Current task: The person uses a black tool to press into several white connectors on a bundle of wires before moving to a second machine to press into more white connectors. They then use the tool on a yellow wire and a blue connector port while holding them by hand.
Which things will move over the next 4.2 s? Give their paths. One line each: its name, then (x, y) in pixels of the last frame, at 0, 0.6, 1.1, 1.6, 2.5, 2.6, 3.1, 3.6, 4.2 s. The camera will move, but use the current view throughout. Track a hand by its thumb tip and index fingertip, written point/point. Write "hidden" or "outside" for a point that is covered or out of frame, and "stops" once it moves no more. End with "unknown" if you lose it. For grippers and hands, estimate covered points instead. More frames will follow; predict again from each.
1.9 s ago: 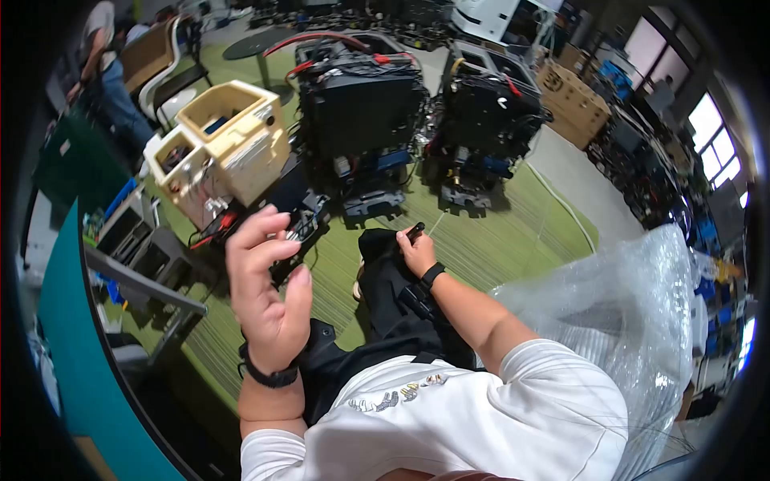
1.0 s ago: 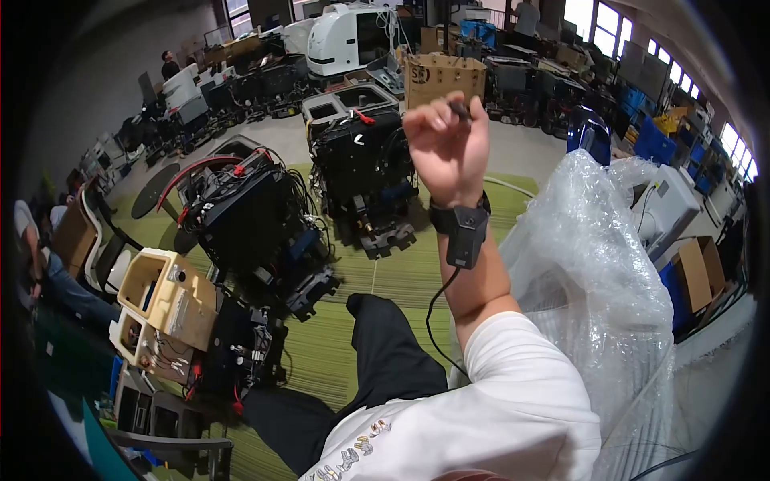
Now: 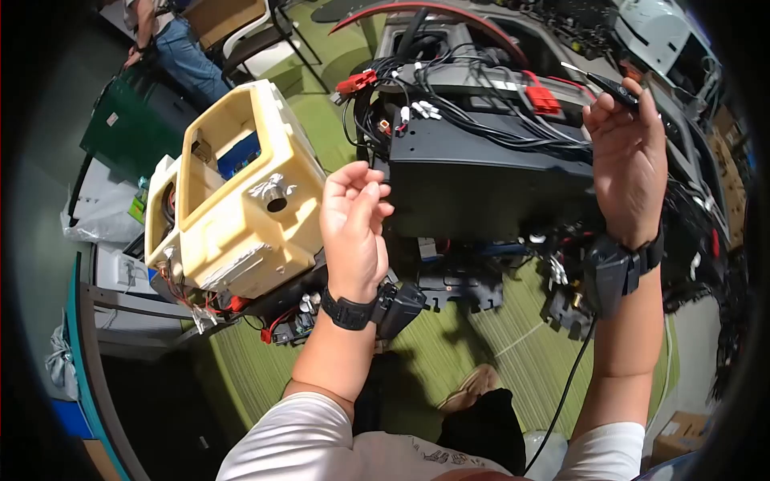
black pen-shaped tool with metal tip: (621, 95) (457, 82) (433, 101) (422, 118) (466, 104) (472, 105) stops
left hand: (367, 178)/(359, 159) (388, 134)/(373, 112) (384, 131)/(381, 116) (382, 138)/(382, 126) (417, 161)/(380, 96) (427, 164)/(396, 91) (435, 164)/(399, 95) (432, 160)/(411, 94) (435, 162)/(407, 94)
right hand: (654, 100)/(627, 83) (454, 76)/(445, 75) (433, 93)/(426, 93) (419, 114)/(416, 106) (458, 99)/(460, 89) (463, 98)/(466, 92) (471, 102)/(469, 98) (472, 101)/(470, 98) (464, 103)/(465, 100)

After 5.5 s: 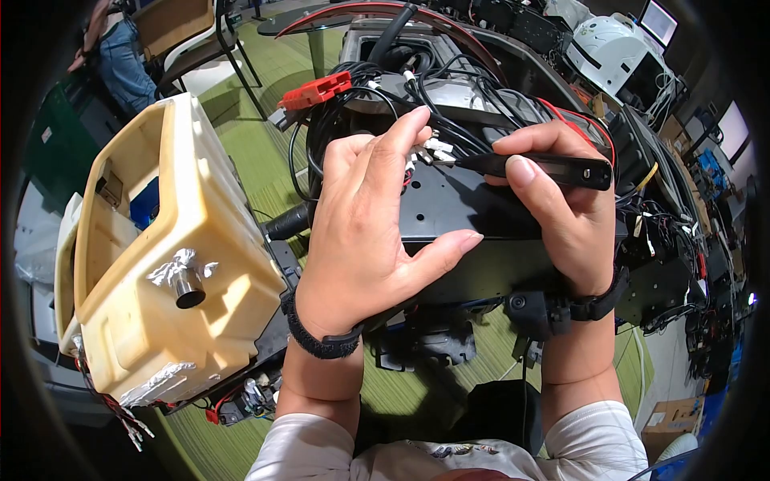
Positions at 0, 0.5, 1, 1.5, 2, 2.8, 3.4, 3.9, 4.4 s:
black pen-shaped tool with metal tip: (533, 168) (523, 169) (558, 159) (555, 151) (566, 163) (539, 172) (537, 170) (524, 171) (532, 170)
right hand: (516, 164)/(505, 150) (508, 169)/(500, 151) (555, 136)/(537, 132) (545, 137)/(531, 127) (557, 147)/(540, 142) (524, 158)/(512, 144) (523, 159)/(511, 145) (504, 171)/(493, 150) (529, 157)/(514, 144)

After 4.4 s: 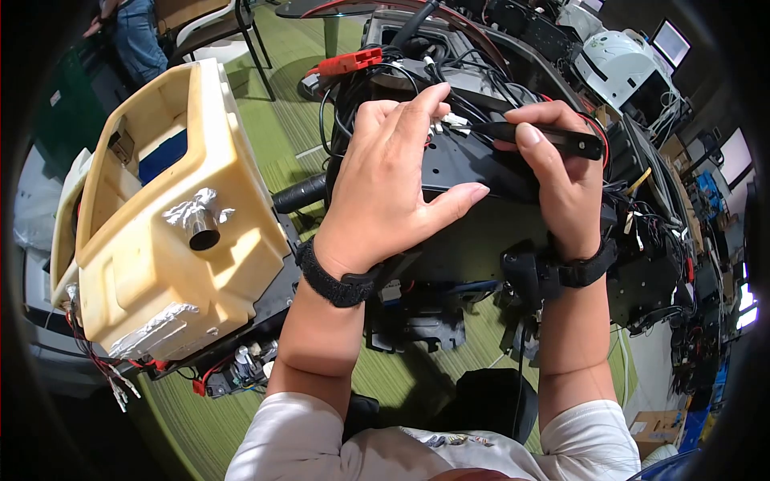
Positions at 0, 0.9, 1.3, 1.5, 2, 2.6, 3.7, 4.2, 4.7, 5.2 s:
black pen-shaped tool with metal tip: (533, 136) (617, 247) (626, 312) (617, 320) (613, 322) (629, 313) (618, 318) (618, 309) (615, 301) (618, 309)
bunch of white connectors on colored wires: hidden (543, 310) (543, 310) (543, 310) (550, 316) (530, 301) (539, 269) (542, 268) (544, 277) (540, 264)
right hand: (531, 124)/(519, 116) (630, 279)/(618, 243) (643, 315)/(630, 303) (632, 323)/(623, 313) (624, 324)/(619, 318) (630, 317)/(636, 298) (629, 324)/(625, 303) (622, 314)/(619, 294) (618, 297)/(613, 283) (634, 311)/(620, 293)

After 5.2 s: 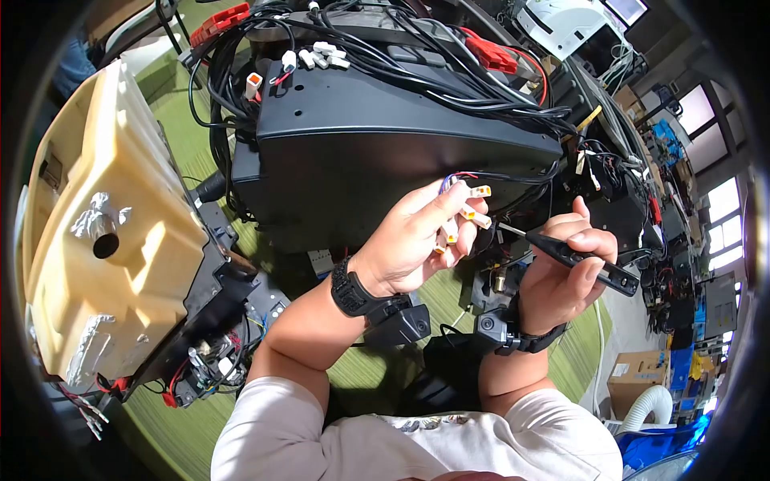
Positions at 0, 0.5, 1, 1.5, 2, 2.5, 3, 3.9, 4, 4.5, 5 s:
black pen-shaped tool with metal tip: (576, 260) (562, 259) (562, 260) (552, 274) (570, 262) (573, 271) (570, 279) (576, 284) (579, 286) (567, 274) (575, 292)
bunch of white connectors on colored wires: (466, 210) (466, 213) (473, 223) (470, 220) (490, 231) (480, 210) (478, 207) (483, 212) (481, 213) (481, 219) (487, 220)
left hand: (456, 178)/(477, 204) (458, 180)/(479, 203) (466, 183)/(486, 207) (462, 183)/(481, 201) (480, 203)/(506, 204) (460, 183)/(498, 183) (456, 181)/(497, 180) (460, 188)/(499, 183) (460, 189)/(496, 181) (466, 198)/(498, 185) (469, 204)/(502, 180)
right hand: (599, 262)/(577, 238) (561, 254)/(554, 238) (564, 250)/(559, 237) (550, 269)/(548, 255) (569, 250)/(563, 240) (568, 263)/(567, 247) (569, 271)/(567, 254) (575, 280)/(570, 258) (578, 280)/(571, 261) (559, 265)/(557, 251) (572, 284)/(566, 267)

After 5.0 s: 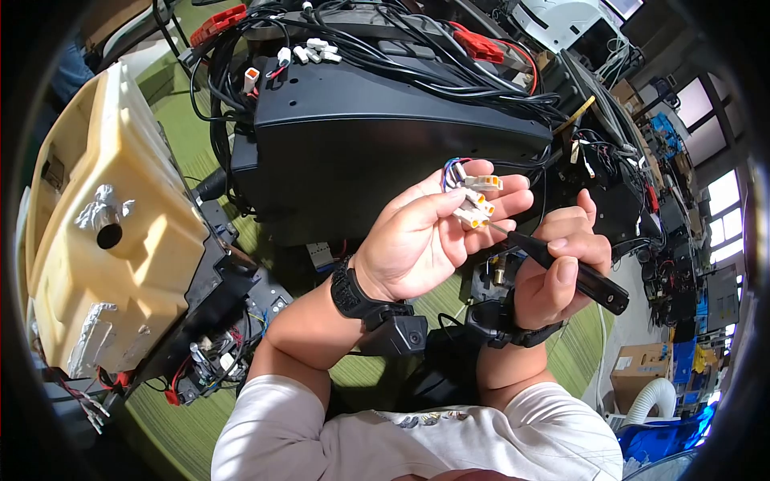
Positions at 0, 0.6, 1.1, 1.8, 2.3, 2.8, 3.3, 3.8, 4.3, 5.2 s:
black pen-shaped tool with metal tip: (565, 268) (559, 272) (562, 269) (566, 269) (566, 259) (562, 251) (567, 255) (569, 249) (577, 258) (584, 275)
left hand: (458, 185)/(489, 162) (461, 188)/(488, 164) (461, 187)/(488, 162) (460, 188)/(484, 163) (463, 191)/(489, 166) (469, 197)/(496, 175) (454, 175)/(491, 179) (452, 174)/(487, 177) (460, 182)/(489, 186) (480, 239)/(491, 239)
right hand: (561, 259)/(555, 244) (559, 269)/(554, 251) (553, 261)/(549, 244) (554, 262)/(552, 244) (555, 249)/(553, 239) (549, 238)/(549, 228) (543, 240)/(546, 228) (555, 232)/(556, 226) (568, 249)/(566, 233) (555, 271)/(559, 257)

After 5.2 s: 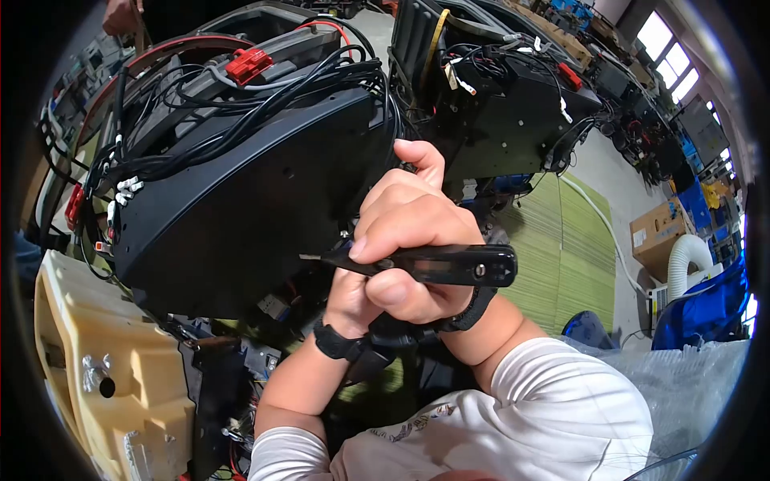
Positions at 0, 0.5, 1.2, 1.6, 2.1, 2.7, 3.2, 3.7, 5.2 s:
black pen-shaped tool with metal tip: (415, 262) (389, 248) (665, 183) (626, 143) (606, 124) (613, 119) (538, 120) (528, 118) (544, 117)
white connector on a tagged black cable: (466, 88) (466, 88) (466, 88) (466, 88) (466, 88) (470, 87) (473, 102) (473, 105) (457, 109)
left hand: (360, 238)/(377, 230) (417, 249)/(440, 248) (484, 240)/(487, 225) (436, 84)/(431, 60) (651, 4)/outside (463, 79)/(469, 86) (466, 96)/(469, 95) (460, 98)/(469, 98) (446, 115)/(441, 102)
right hand: (350, 288)/(365, 259) (326, 264)/(337, 243) (681, 205)/(675, 173) (634, 148)/(630, 145) (620, 133)/(612, 125) (636, 131)/(613, 110) (537, 122)/(534, 112) (525, 118)/(521, 109) (545, 113)/(539, 107)

